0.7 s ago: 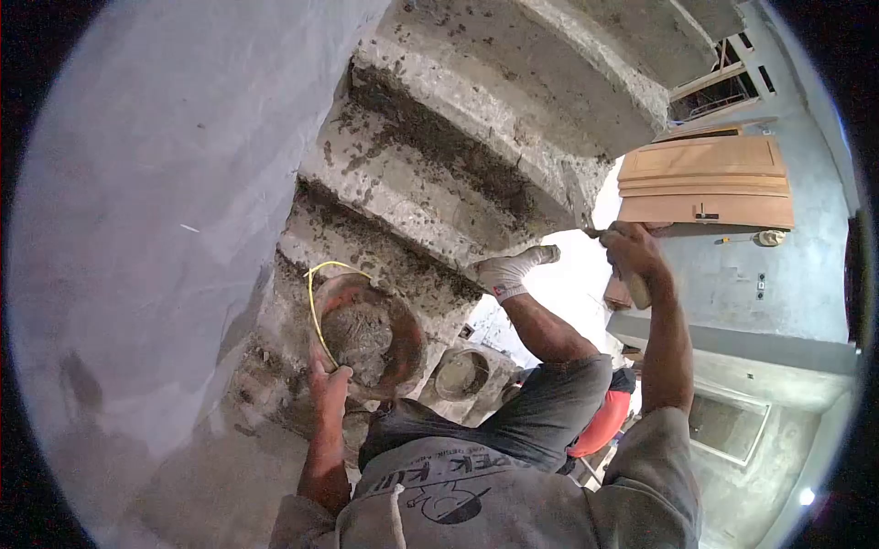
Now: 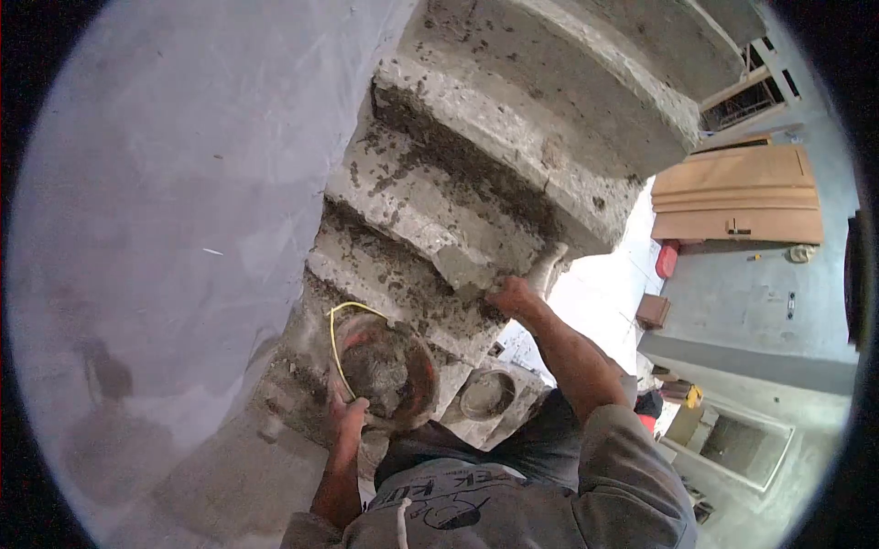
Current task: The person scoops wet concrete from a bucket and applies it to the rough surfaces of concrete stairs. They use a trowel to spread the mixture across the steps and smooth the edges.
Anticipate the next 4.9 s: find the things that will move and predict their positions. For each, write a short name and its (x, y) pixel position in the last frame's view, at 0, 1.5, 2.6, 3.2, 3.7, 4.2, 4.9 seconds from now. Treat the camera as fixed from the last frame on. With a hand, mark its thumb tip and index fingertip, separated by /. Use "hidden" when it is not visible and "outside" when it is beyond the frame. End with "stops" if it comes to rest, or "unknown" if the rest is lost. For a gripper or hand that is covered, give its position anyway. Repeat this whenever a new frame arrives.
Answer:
orange bucket with yellow handle: (385, 371) (378, 381) (367, 383) (329, 419) (312, 427) (329, 378) (396, 317)
trowel with wooden handle: (471, 276) (436, 307) (421, 397) (394, 422) (460, 378) (517, 384) (486, 461)
left hand: (362, 406)/(337, 387) (358, 413)/(338, 402) (342, 411)/(323, 390) (315, 447)/(301, 434) (299, 454)/(299, 458) (302, 414)/(289, 403) (364, 307)/(365, 284)
right hand: (493, 300)/(502, 295) (480, 308)/(478, 300) (449, 434)/(456, 408) (423, 465)/(432, 442) (471, 428)/(486, 401) (520, 418)/(533, 402) (466, 479)/(479, 479)

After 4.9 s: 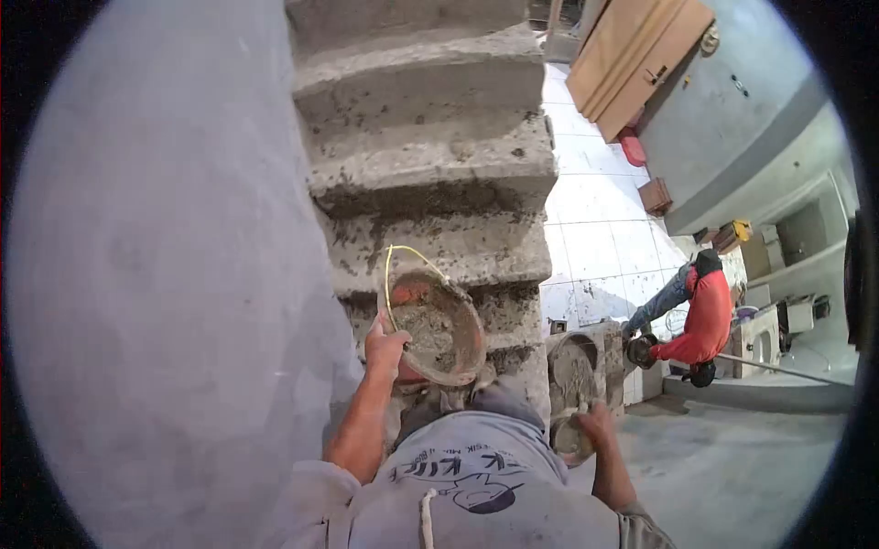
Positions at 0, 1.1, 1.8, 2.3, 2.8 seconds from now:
orange bucket with yellow handle: (433, 327) (476, 268) (482, 267) (471, 276) (433, 287)
trowel with wooden handle: (584, 391) (512, 281) (491, 293) (504, 297) (558, 307)
left hand: (406, 334)/(397, 320) (475, 254)/(459, 240) (455, 255)/(445, 242) (431, 263)/(423, 247) (399, 284)/(386, 277)
right hand: (578, 415)/(591, 410) (522, 282)/(520, 276) (520, 321)/(521, 312) (511, 339)/(512, 329) (529, 312)/(533, 313)

